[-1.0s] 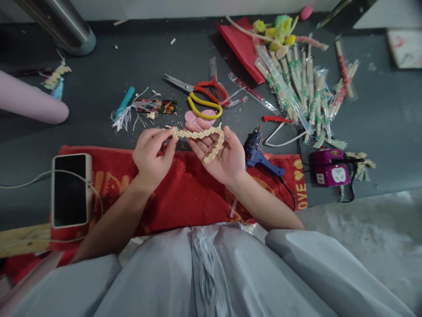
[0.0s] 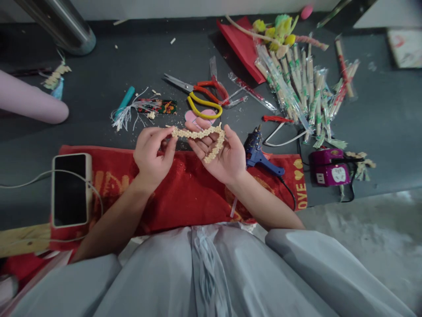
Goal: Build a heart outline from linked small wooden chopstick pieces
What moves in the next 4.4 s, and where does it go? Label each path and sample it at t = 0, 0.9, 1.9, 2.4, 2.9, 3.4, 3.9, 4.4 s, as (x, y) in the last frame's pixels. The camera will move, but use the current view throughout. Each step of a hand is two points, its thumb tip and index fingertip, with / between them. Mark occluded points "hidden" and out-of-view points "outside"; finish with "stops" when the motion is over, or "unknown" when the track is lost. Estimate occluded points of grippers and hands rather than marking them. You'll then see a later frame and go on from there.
right hand: (220, 126)/(200, 116) (221, 125)/(200, 114) (216, 129)/(210, 127) (212, 135)/(203, 117) (211, 133)/(205, 127) (211, 134)/(206, 128) (211, 134)/(208, 130) (211, 133)/(204, 129)

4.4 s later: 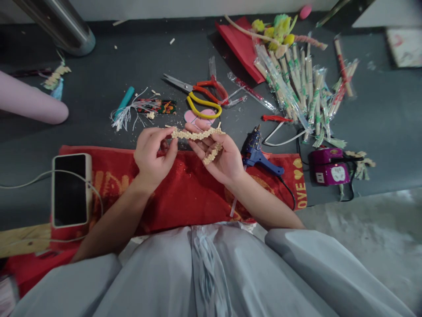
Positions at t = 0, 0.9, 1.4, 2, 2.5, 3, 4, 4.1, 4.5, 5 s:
curved chain of linked wooden pieces: (205, 134) (204, 137) (202, 145) hidden hidden (194, 143) hidden hidden hidden hidden
small wooden chopstick cluster: (175, 133) (177, 135) (188, 144) stops
left hand: (174, 139)/(174, 129) (177, 140)/(175, 132) (188, 145)/(186, 139) (186, 145)/(190, 141) (185, 145)/(188, 141) (185, 145)/(189, 139) (188, 144)/(190, 142) stops
right hand: (210, 133)/(203, 129) (209, 129)/(203, 124) (196, 145)/(186, 145) (196, 144)/(188, 149) (195, 145)/(189, 144) (196, 143)/(189, 142) (199, 140)/(193, 146) stops

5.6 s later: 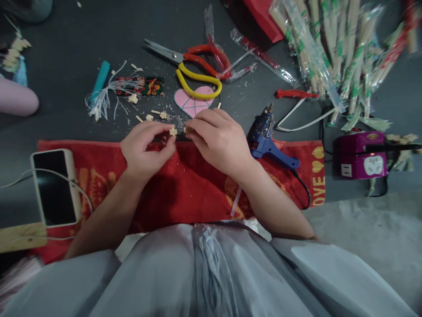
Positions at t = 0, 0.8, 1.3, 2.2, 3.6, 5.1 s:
curved chain of linked wooden pieces: (186, 130) hidden hidden (188, 131) (204, 136) (204, 136)
small wooden chopstick cluster: (173, 131) (180, 134) (181, 135) (174, 129) (182, 138) (183, 140)
left hand: (173, 134)/(177, 128) (178, 138)/(183, 130) (179, 140)/(182, 132) (178, 131)/(179, 129) (187, 140)/(183, 141) (189, 143)/(185, 146)
right hand: (189, 128)/(185, 134) (188, 130)/(183, 133) (189, 129)/(184, 135) (188, 131)/(183, 131) (188, 133)/(183, 141) (189, 136)/(187, 143)

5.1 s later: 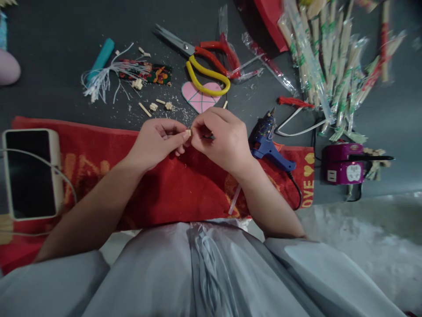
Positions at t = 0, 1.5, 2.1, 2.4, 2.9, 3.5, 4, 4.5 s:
small wooden chopstick cluster: (189, 132) (189, 132) (183, 125) (182, 121) (187, 127) (185, 127) (192, 132) (194, 134)
blue hot glue gun: (264, 144) (264, 144) (264, 144) (264, 144) (264, 144) (264, 144) (261, 142) (278, 147)
left hand: (196, 135)/(189, 139) (199, 135)/(190, 138) (194, 126)/(183, 130) (194, 123)/(184, 131) (196, 133)/(188, 131) (189, 131)/(183, 127) (195, 139)/(186, 130) (199, 144)/(189, 132)
right hand: (197, 127)/(193, 136) (196, 128)/(194, 137) (220, 105)/(221, 118) (211, 105)/(213, 106) (186, 131)/(176, 127) (183, 134)/(181, 121) (264, 156)/(274, 142) (274, 165)/(275, 149)

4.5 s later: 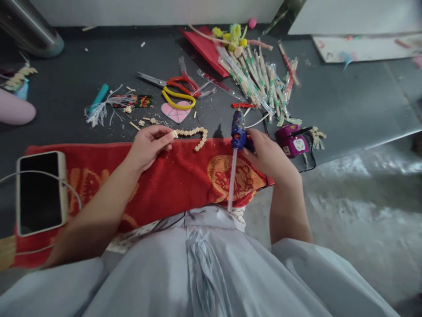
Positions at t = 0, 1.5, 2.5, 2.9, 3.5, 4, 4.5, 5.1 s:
blue hot glue gun: (239, 137) (218, 141) stops
right hand: (240, 149)/(238, 138) (218, 150)/(218, 166) (217, 149)/(216, 165) (216, 149)/(214, 165) (216, 149)/(214, 165) (215, 151)/(213, 166) (216, 149)/(215, 165) (216, 149)/(216, 165)

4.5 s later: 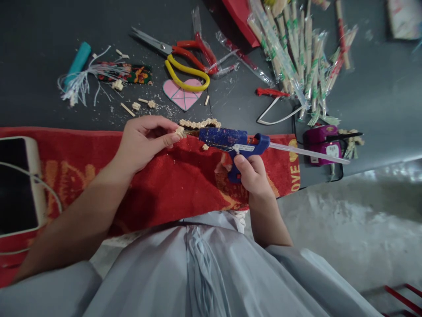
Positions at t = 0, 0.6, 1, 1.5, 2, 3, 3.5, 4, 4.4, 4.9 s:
curved chain of linked wooden pieces: (204, 123) (204, 123) (204, 123) (204, 123) (204, 123) (196, 126) stops
small wooden chopstick cluster: (180, 132) (178, 131) (175, 124) (167, 122) (171, 130) (174, 127) (173, 124) (174, 126) stops
blue hot glue gun: (235, 142) (234, 143) (241, 142) (253, 136) (254, 134) (255, 129) stops
left hand: (183, 138)/(179, 131) (183, 137)/(176, 128) (178, 129)/(172, 121) (171, 128)/(165, 119) (176, 135)/(173, 129) (173, 128)/(173, 127) (173, 127)/(172, 124) (175, 128)/(172, 127) (177, 130)/(173, 129) (179, 130)/(172, 132)
right hand: (232, 155)/(226, 170) (232, 155)/(226, 170) (236, 156)/(231, 171) (263, 150)/(259, 132) (213, 126)/(208, 119) (187, 123)/(185, 124) (187, 123)/(182, 126) (187, 123)/(181, 128) (186, 123)/(180, 132) (183, 123)/(178, 134)

